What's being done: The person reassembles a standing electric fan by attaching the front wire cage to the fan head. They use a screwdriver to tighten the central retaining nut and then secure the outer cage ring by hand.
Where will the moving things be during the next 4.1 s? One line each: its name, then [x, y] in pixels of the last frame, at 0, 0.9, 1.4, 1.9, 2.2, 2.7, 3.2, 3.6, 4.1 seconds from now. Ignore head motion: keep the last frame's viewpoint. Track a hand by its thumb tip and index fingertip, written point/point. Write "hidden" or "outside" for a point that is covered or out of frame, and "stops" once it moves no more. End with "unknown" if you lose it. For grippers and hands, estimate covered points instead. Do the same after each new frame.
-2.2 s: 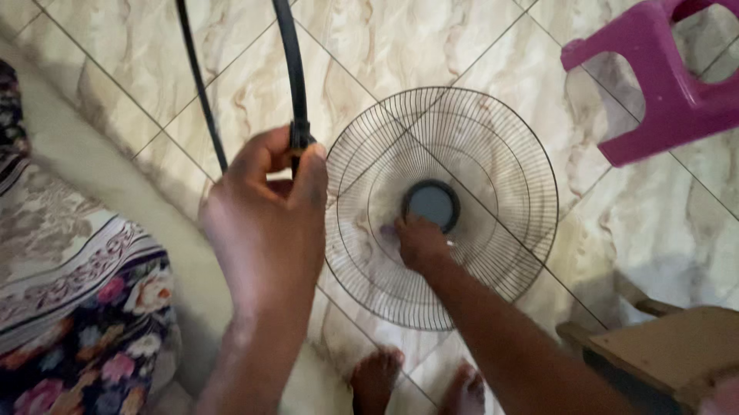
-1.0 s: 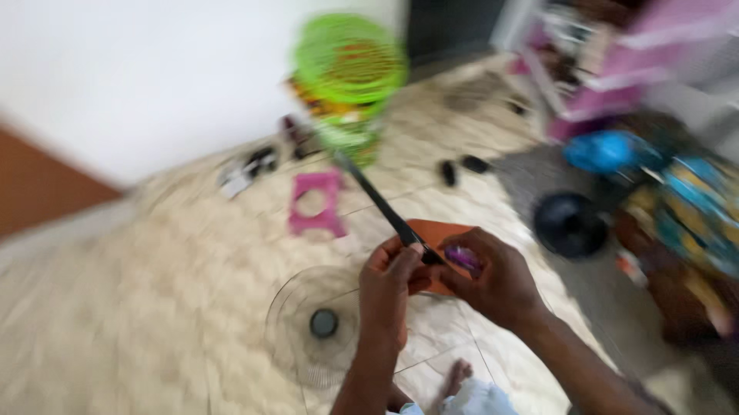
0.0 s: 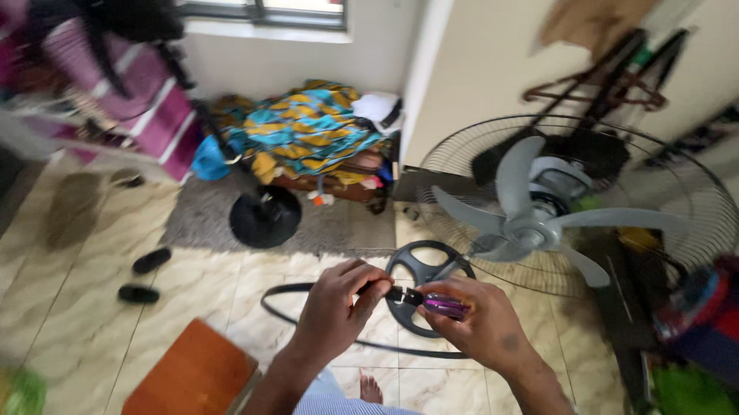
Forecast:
black plastic fan cage ring: [393, 297] [404, 263] [431, 269] [504, 282] [543, 290] [524, 314] [404, 307] [343, 264] [427, 242]
purple-handled screwdriver: [447, 307] [447, 302] [472, 309] [555, 316] [594, 319] [577, 329] [513, 297] [383, 278] [459, 276]
left hand: [389, 285]/[388, 278] [404, 271]/[419, 255] [438, 282]/[448, 267] [496, 286]/[503, 268] [537, 301]/[549, 271] [537, 350]/[556, 330] [429, 309]/[437, 294] [366, 215]/[360, 201] [393, 219]/[401, 194]
right hand: [425, 316]/[422, 289] [432, 303]/[437, 275] [452, 306]/[460, 277] [531, 317]/[534, 289] [571, 320]/[567, 286] [563, 342]/[551, 314] [484, 298]/[485, 296] [357, 291]/[372, 273] [439, 273]/[447, 254]

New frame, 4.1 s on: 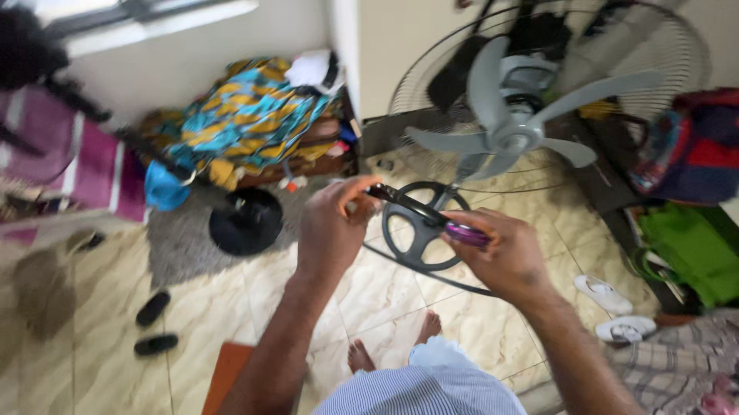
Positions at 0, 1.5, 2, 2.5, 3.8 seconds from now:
black plastic fan cage ring: [423, 214] [596, 29] [598, 32] [598, 33] [637, 6]
purple-handled screwdriver: [466, 234] outside outside outside outside
left hand: [379, 205]/[377, 176] [547, 24]/[543, 1] [534, 32]/[534, 8] [522, 30]/[522, 3] [551, 20]/outside
right hand: [446, 239]/[446, 216] [707, 74]/[717, 48] [694, 74]/[703, 48] [700, 89]/[712, 66] [712, 30]/outside

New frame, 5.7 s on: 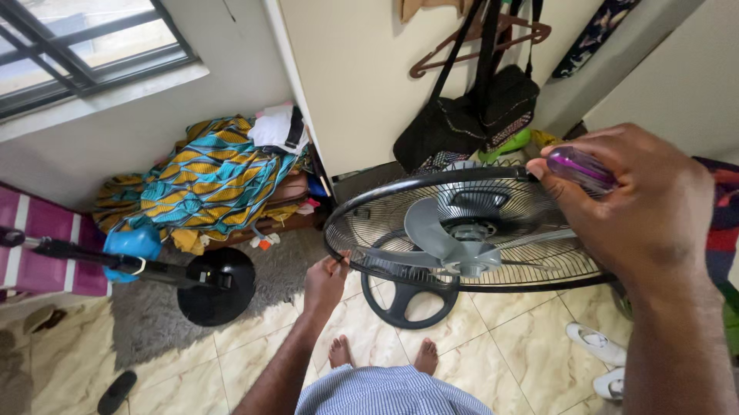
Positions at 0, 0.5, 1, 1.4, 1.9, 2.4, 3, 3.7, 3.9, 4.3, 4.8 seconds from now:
black plastic fan cage ring: [468, 179] [465, 174] [473, 170] [461, 169] [449, 171] [438, 231] [449, 226] [531, 156] [540, 163] [554, 169] [525, 188]
purple-handled screwdriver: [580, 169] [595, 186] [669, 208] [713, 286] [540, 304] [536, 299] [647, 267] [700, 230] [703, 238] [717, 246] [706, 231]
left hand: [347, 260]/[346, 253] [350, 263]/[349, 257] [365, 268]/[362, 262] [365, 268]/[365, 264] [368, 267]/[368, 265] [369, 267]/[367, 267] [364, 271]/[361, 269] [351, 248]/[315, 217] [389, 199]/[359, 164] [554, 178]/[540, 122] [522, 200]/[516, 165]
right hand: [536, 169]/[560, 151] [542, 191]/[568, 157] [626, 206]/[657, 165] [709, 273]/[689, 278] [518, 292]/[523, 289] [519, 283]/[522, 282] [612, 258]/[626, 256] [661, 225]/[682, 209] [661, 232]/[685, 214] [667, 242]/[690, 221] [656, 236]/[673, 220]

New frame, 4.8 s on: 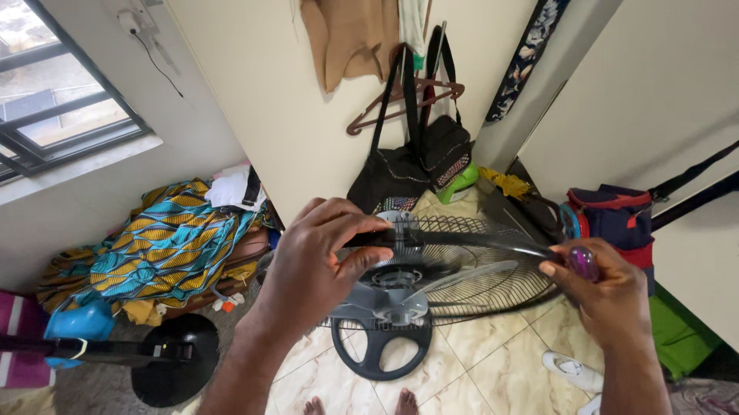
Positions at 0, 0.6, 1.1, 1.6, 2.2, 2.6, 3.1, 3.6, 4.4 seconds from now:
black plastic fan cage ring: [416, 241] [420, 237] [407, 238] [401, 227] [406, 223] [406, 228] [412, 232] [403, 233] [405, 235]
purple-handled screwdriver: [581, 262] [562, 262] [566, 272] [562, 290] [562, 287] [573, 276] [552, 242] [525, 237] [529, 243]
left hand: [388, 259]/[382, 228] [349, 256]/[350, 229] [272, 268]/[269, 252] [264, 305]/[259, 299] [260, 303]/[258, 293] [261, 301]/[257, 295] [262, 303]/[258, 292] [261, 305]/[255, 291] [242, 309]/[207, 271]
right hand: [545, 270]/[556, 253] [530, 270]/[543, 253] [541, 276]/[558, 272] [532, 286]/[544, 287] [531, 289]/[543, 285] [542, 276]/[556, 270] [520, 256]/[530, 231] [494, 255]/[503, 226] [497, 256]/[505, 229]

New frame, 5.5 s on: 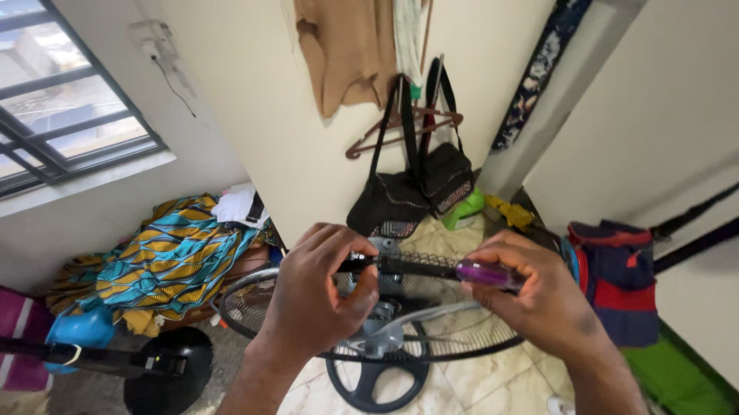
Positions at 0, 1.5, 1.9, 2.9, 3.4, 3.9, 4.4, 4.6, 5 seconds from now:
purple-handled screwdriver: [485, 274] [515, 246] [500, 246] [493, 252] [493, 256] [495, 254] [491, 253] stops
left hand: [370, 272]/[367, 254] [389, 282]/[376, 258] [387, 283]/[374, 262] [362, 275]/[358, 258] [360, 273]/[359, 261] [363, 273]/[359, 268] [364, 273]/[360, 268] [362, 272]/[358, 266] [357, 269]/[357, 261]
right hand: [465, 290]/[470, 268] [575, 228]/[538, 227] [554, 229]/[522, 228] [527, 242]/[525, 235] [543, 258]/[523, 234] [545, 239]/[533, 235] [553, 230]/[529, 232] [556, 233]/[530, 233] [564, 247]/[525, 236]

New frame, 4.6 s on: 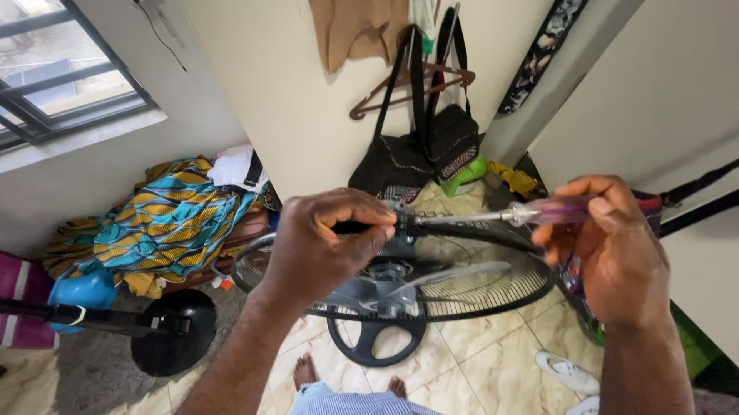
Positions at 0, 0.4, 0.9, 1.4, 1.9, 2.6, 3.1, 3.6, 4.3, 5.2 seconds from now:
right hand: [601, 193]/[568, 194] [609, 208]/[563, 197] [610, 196]/[564, 197] [615, 199]/[561, 203] [613, 201]/[569, 206] [596, 206]/[562, 195] [587, 197]/[558, 198] [589, 197]/[561, 187] [595, 204]/[572, 177] [595, 191]/[562, 176]

